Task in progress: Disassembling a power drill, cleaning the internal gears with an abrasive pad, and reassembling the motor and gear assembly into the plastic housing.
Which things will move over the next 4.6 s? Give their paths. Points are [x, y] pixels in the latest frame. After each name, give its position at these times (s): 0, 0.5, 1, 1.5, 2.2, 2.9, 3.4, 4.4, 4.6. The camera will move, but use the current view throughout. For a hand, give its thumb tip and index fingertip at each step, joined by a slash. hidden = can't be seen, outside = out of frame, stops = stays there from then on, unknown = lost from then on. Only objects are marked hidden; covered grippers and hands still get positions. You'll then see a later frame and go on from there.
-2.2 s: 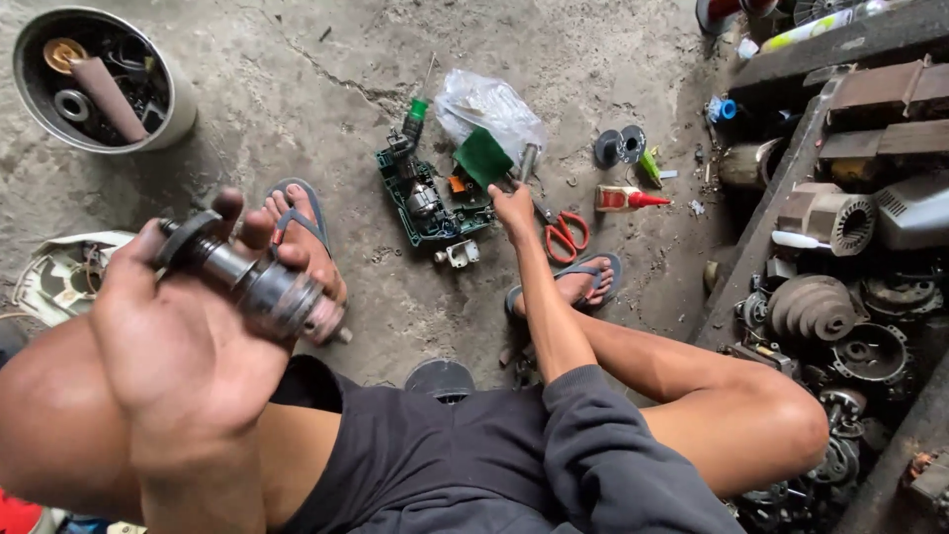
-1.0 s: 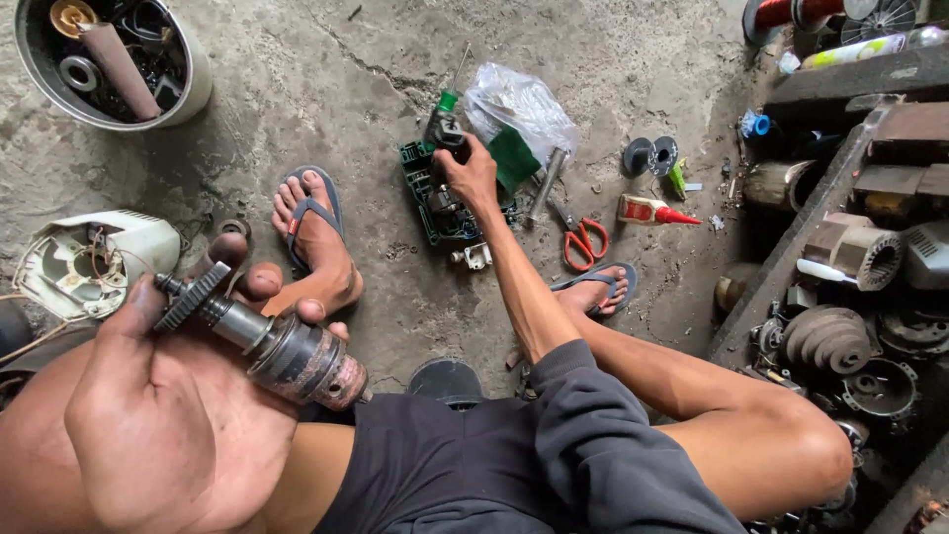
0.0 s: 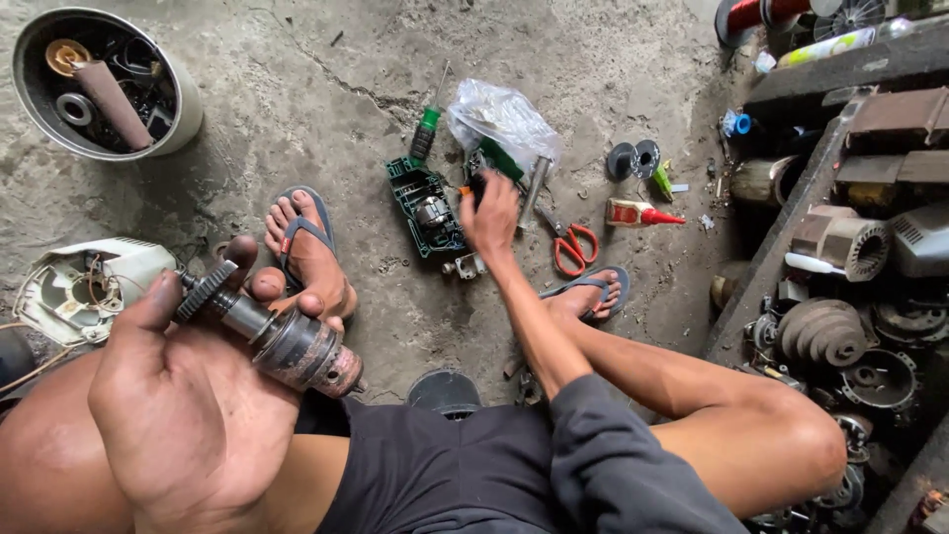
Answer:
metal drill chuck with spindle and gear: [285, 338] [304, 320] [401, 293] [631, 429] [564, 338] [539, 352] [510, 311] [588, 263] [598, 221]
green plastic drill housing half: [429, 212] [432, 205] [537, 226] [684, 324] [650, 307] [640, 322] [639, 328] [679, 292] [654, 273]
steel motor stator with copper windings: [432, 212] [437, 208] [555, 229] [715, 335] [682, 318] [668, 329] [675, 335] [717, 311] [698, 293]
left hand: [160, 277]/[245, 252] [190, 271]/[269, 245] [377, 251]/[364, 228] [651, 452]/[748, 415] [557, 328]/[632, 304] [557, 415]/[638, 295] [545, 365]/[517, 287] [502, 235]/[579, 202] [559, 237]/[642, 171]
right hand: [472, 195]/[486, 171] [420, 237]/[457, 201] [539, 278]/[559, 197] [699, 400]/[738, 301] [667, 373]/[715, 285] [659, 378]/[696, 293] [660, 390]/[699, 298] [675, 369]/[758, 272] [653, 367]/[747, 256]

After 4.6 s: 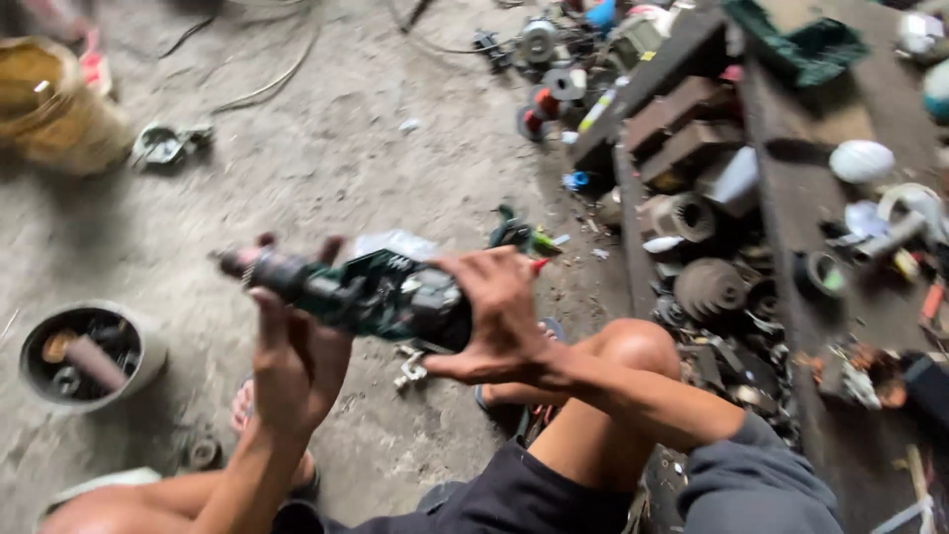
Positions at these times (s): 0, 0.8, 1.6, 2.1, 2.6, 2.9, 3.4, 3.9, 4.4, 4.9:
metal drill chuck with spindle and gear: [282, 274] [270, 258] [289, 277] [293, 277] [306, 277] [303, 279] [307, 274] [303, 273] [291, 273] [308, 280]
green plastic drill housing half: [403, 298] [361, 361] [356, 403] [360, 401] [363, 406] [363, 405] [363, 405] [355, 412] [357, 404] [367, 412]
steel motor stator with copper windings: [432, 297] [370, 360] [349, 411] [359, 401] [358, 409] [357, 404] [357, 407] [361, 420] [362, 410] [372, 422]
left hand: [253, 291]/[299, 240] [302, 255]/[314, 255] [317, 280]/[336, 277] [322, 280]/[341, 270] [332, 286]/[350, 272] [332, 281]/[350, 268] [333, 285]/[351, 268] [321, 291]/[354, 268] [312, 288]/[345, 256] [329, 301]/[360, 269]
right hand: [423, 359]/[429, 260] [421, 401]/[399, 329] [358, 446]/[345, 377] [359, 404]/[352, 368] [360, 418]/[354, 379] [369, 418]/[341, 374] [375, 410]/[357, 381] [413, 359]/[395, 337] [383, 419]/[363, 378] [399, 431]/[385, 395]

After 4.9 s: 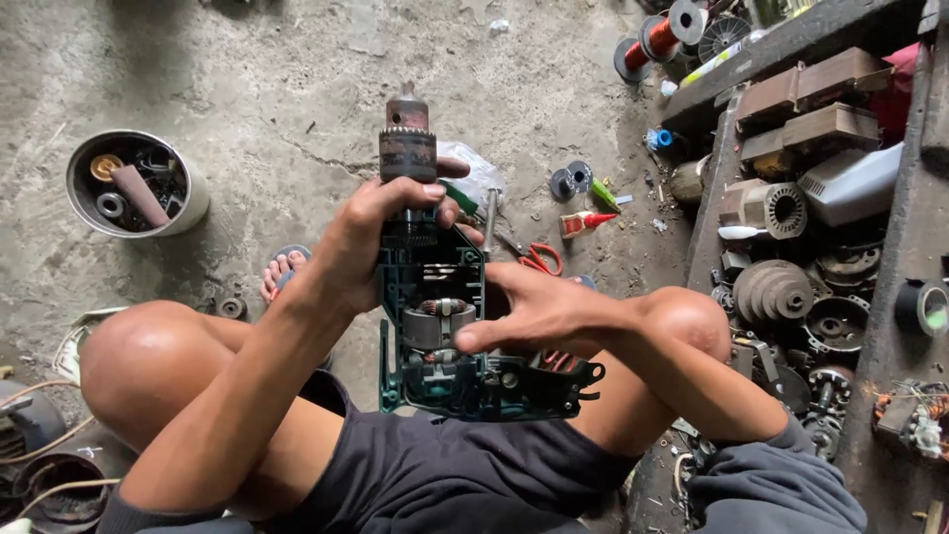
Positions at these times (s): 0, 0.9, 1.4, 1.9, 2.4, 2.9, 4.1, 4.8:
metal drill chuck with spindle and gear: [408, 160] [508, 239] [512, 256] [689, 55] [717, 68] [471, 267] [425, 278] hidden
green plastic drill housing half: [434, 317] [454, 371] [460, 380] [459, 377] [414, 350] [350, 367] [374, 437] [322, 289]
steel motor stator with copper windings: [437, 328] [453, 391] [457, 409] [461, 392] [427, 378] hidden [376, 452] [330, 288]
left hand: [431, 188]/[460, 163] [487, 290]/[489, 289] [486, 286]/[493, 299] [470, 245]/[481, 280] [419, 228]/[428, 248] [335, 324]/[323, 320] [298, 286]/[274, 276] [307, 279]/[327, 253]
right hand: [460, 344]/[445, 306] [464, 260]/[479, 229] [468, 261]/[472, 267] [704, 15]/[659, 45] [758, 12]/[713, 35] [459, 237]/[457, 248] [421, 261]/[428, 272] [421, 251]/[434, 249]

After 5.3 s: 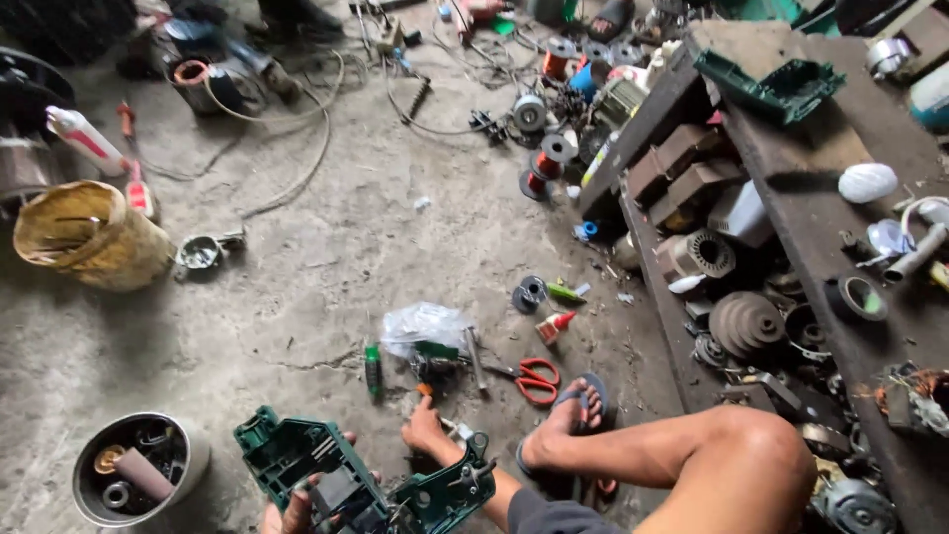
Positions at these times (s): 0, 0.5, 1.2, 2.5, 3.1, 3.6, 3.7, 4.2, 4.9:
motor armature with fan and bearing plate: [436, 369] [436, 369] [415, 366] [421, 337] [424, 444] [407, 462] [401, 462] [415, 464] [422, 451]
green plastic drill housing half: [326, 482] [318, 514] [348, 511] [374, 503] [401, 516] [418, 520] [415, 521] [416, 515] [441, 529]
steel motor stator with copper windings: [340, 491] [325, 512] [352, 510] [377, 498] [412, 527] hidden hidden hidden hidden
left hand: [301, 486]/[315, 433] [302, 520]/[322, 476] [364, 505]/[329, 471] [373, 483]/[371, 473] [441, 519]/[392, 455] outside/[404, 443] outside/[406, 441] outside/[403, 450] [465, 518]/[439, 456]
right hand: [411, 431]/[430, 406] [476, 283]/[502, 244] [445, 369]/[439, 352] [415, 348]/[410, 334] [447, 435]/[418, 383] [443, 490]/[391, 522] [448, 494]/[388, 522] [459, 509]/[413, 517] [434, 492]/[417, 479]

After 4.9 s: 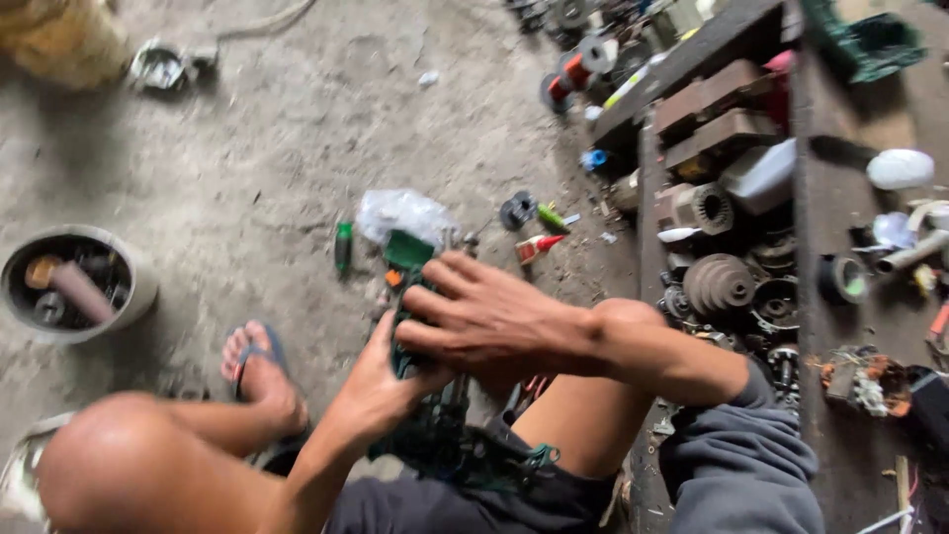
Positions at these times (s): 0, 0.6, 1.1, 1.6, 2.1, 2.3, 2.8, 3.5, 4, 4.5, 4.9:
motor armature with fan and bearing plate: [460, 274] [472, 259] [501, 243] [421, 282] [413, 278] [413, 281] [412, 284] [419, 282] [436, 234] [497, 167] [593, 271]
green plastic drill housing half: [426, 378] [419, 342] [408, 327] [399, 324] [399, 330] [400, 326] [390, 317] [398, 320] [404, 319] [398, 317] [419, 341]
steel motor stator with copper windings: hidden [429, 374] [431, 367] [421, 351] [418, 342] [421, 333] [407, 335] [417, 335] [416, 336] [402, 318] [403, 341]
left hand: [452, 371]/[432, 317] [449, 381]/[419, 291] [457, 390]/[401, 287] [447, 364]/[401, 286] [432, 334]/[376, 262] [422, 324]/[369, 258] [427, 336]/[342, 242] [441, 375]/[336, 239] [421, 346]/[345, 235] [348, 278]/[306, 215] [404, 278]/[403, 206]
right hand: [431, 339]/[417, 324] [482, 288]/[460, 225] [529, 250]/[513, 171] [427, 314]/[418, 240] [408, 276]/[398, 213] [396, 263]/[386, 220] [401, 271]/[389, 216] [413, 261]/[404, 210] [444, 204]/[430, 161] [549, 110]/[502, 89] [654, 237]/[601, 172]

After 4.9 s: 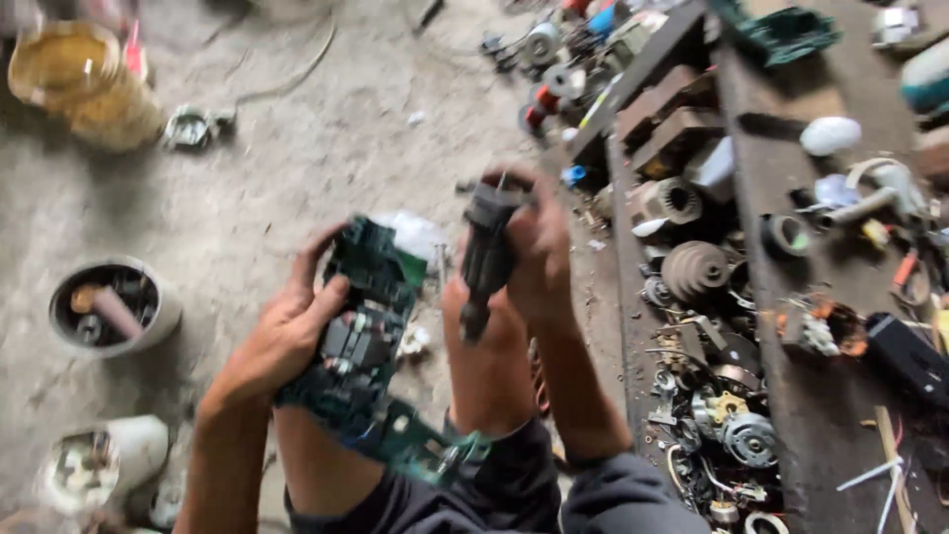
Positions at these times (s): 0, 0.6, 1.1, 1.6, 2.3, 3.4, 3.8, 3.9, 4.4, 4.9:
motor armature with fan and bearing plate: [489, 255] [508, 342] [461, 299] [431, 323] [434, 333] [383, 356] stops
green plastic drill housing half: [356, 334] [390, 350] [348, 305] [329, 342] [349, 330] stops
steel motor stator with copper windings: [353, 341] [398, 352] [347, 311] [342, 347] [343, 348] [338, 344] [340, 344] [340, 344] [347, 347] [353, 345]
left hand: [346, 284]/[346, 226] [429, 322]/[469, 293] [344, 331]/[315, 307] [380, 344]/[319, 342] [379, 364]/[333, 358] [357, 356]/[318, 335] [354, 357]/[319, 336] [355, 359]/[322, 339] [366, 361]/[329, 342] [370, 367]/[333, 341]
right hand: [520, 218]/[493, 175] [537, 315]/[509, 286] [488, 276]/[476, 253] [468, 312]/[466, 272] [451, 331]/[468, 294] [395, 362]/[419, 348] [389, 363]/[414, 351] stops

